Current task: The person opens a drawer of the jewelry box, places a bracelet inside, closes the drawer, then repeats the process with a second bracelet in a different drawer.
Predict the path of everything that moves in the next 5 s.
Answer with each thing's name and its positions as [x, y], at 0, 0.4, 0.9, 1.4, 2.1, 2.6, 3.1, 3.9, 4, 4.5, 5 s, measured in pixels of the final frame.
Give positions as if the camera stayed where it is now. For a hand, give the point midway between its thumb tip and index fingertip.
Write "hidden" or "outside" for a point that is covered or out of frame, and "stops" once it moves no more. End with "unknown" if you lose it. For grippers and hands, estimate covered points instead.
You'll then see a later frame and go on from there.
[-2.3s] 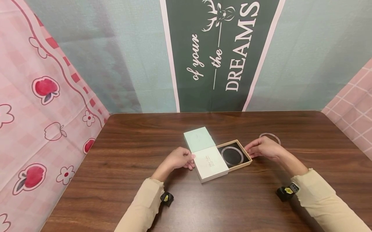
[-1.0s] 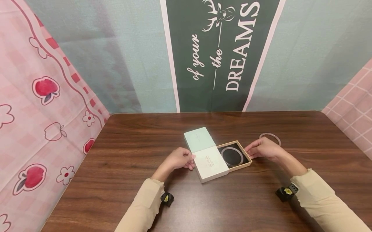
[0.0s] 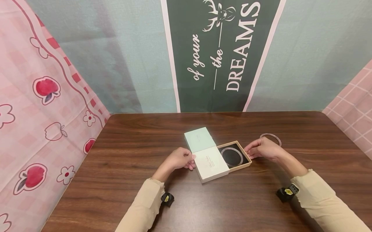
right hand: [252, 154] [250, 154] [248, 154] [246, 154] [245, 155] [244, 155] [243, 156] [241, 156] [241, 156] stops

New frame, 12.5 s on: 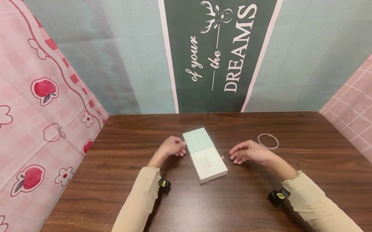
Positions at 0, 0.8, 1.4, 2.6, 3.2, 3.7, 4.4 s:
right hand: [237, 157] [237, 157] [237, 156] [232, 150] [228, 147] [225, 143] [220, 140]

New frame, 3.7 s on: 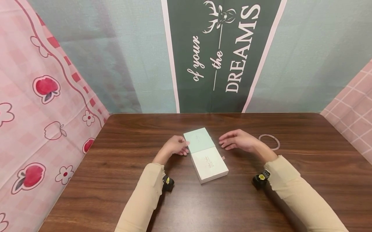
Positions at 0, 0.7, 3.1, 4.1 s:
right hand: [226, 143] [221, 140] [217, 139] [221, 138]

